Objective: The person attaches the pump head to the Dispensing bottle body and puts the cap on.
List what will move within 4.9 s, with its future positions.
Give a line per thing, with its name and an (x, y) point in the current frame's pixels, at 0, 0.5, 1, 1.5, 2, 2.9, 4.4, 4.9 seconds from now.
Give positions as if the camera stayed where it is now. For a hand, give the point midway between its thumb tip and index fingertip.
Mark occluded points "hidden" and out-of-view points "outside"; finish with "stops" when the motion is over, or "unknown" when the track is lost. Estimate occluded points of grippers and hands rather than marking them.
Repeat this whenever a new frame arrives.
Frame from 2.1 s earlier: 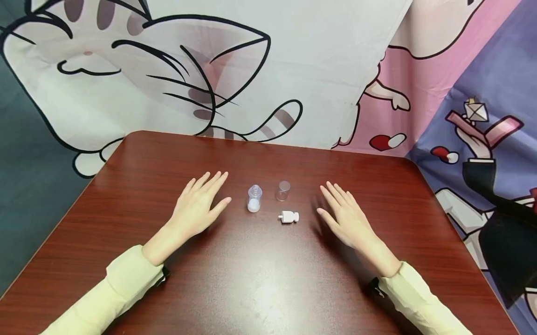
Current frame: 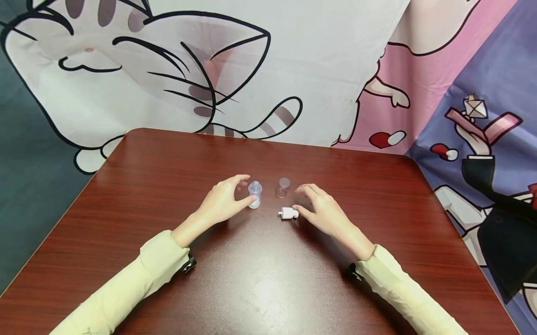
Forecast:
left hand: (252, 187) (256, 188) (257, 190) (257, 192) (257, 193) stops
right hand: (294, 200) (292, 201) (289, 204) (289, 208) (288, 212) (285, 216) stops

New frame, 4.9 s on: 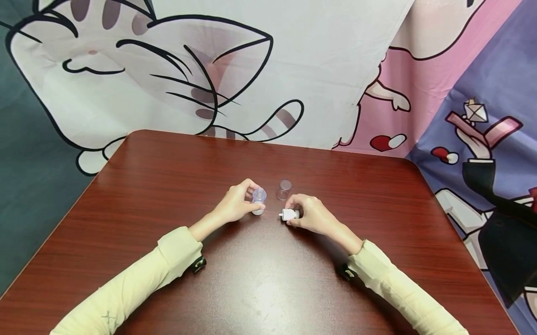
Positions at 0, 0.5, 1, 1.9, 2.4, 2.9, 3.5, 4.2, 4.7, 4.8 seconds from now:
white pump head: (289, 214) (287, 212) (285, 209) (285, 206) (285, 204) (285, 203) (283, 201) (281, 200) stops
right hand: (287, 218) (284, 215) (283, 212) (281, 208) (280, 206) (279, 205) (279, 204) stops

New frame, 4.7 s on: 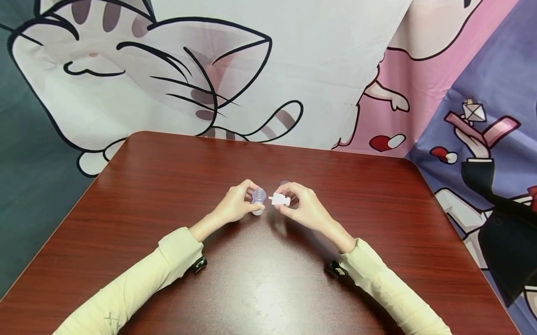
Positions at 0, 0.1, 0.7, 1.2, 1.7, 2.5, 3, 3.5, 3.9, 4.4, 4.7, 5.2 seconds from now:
white pump head: (279, 199) (279, 199) (277, 198) (276, 196) (275, 194) (273, 193) (271, 192) (269, 190) stops
right hand: (275, 202) (275, 202) (272, 200) (272, 198) (271, 196) (269, 195) (267, 193) (266, 192) stops

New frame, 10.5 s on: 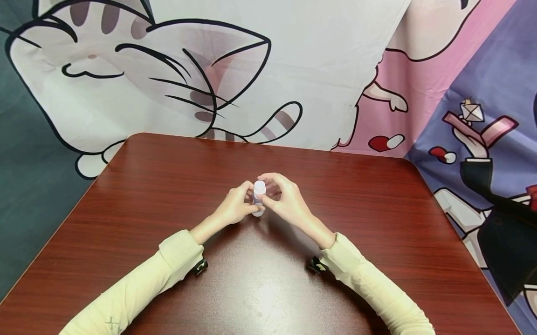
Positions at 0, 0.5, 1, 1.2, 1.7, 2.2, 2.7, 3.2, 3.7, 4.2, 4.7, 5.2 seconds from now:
right hand: (258, 188) (255, 188) (256, 187) (257, 187) (257, 187) (256, 188) (253, 185) (248, 184) (258, 187) (262, 189) (259, 188) (253, 187)

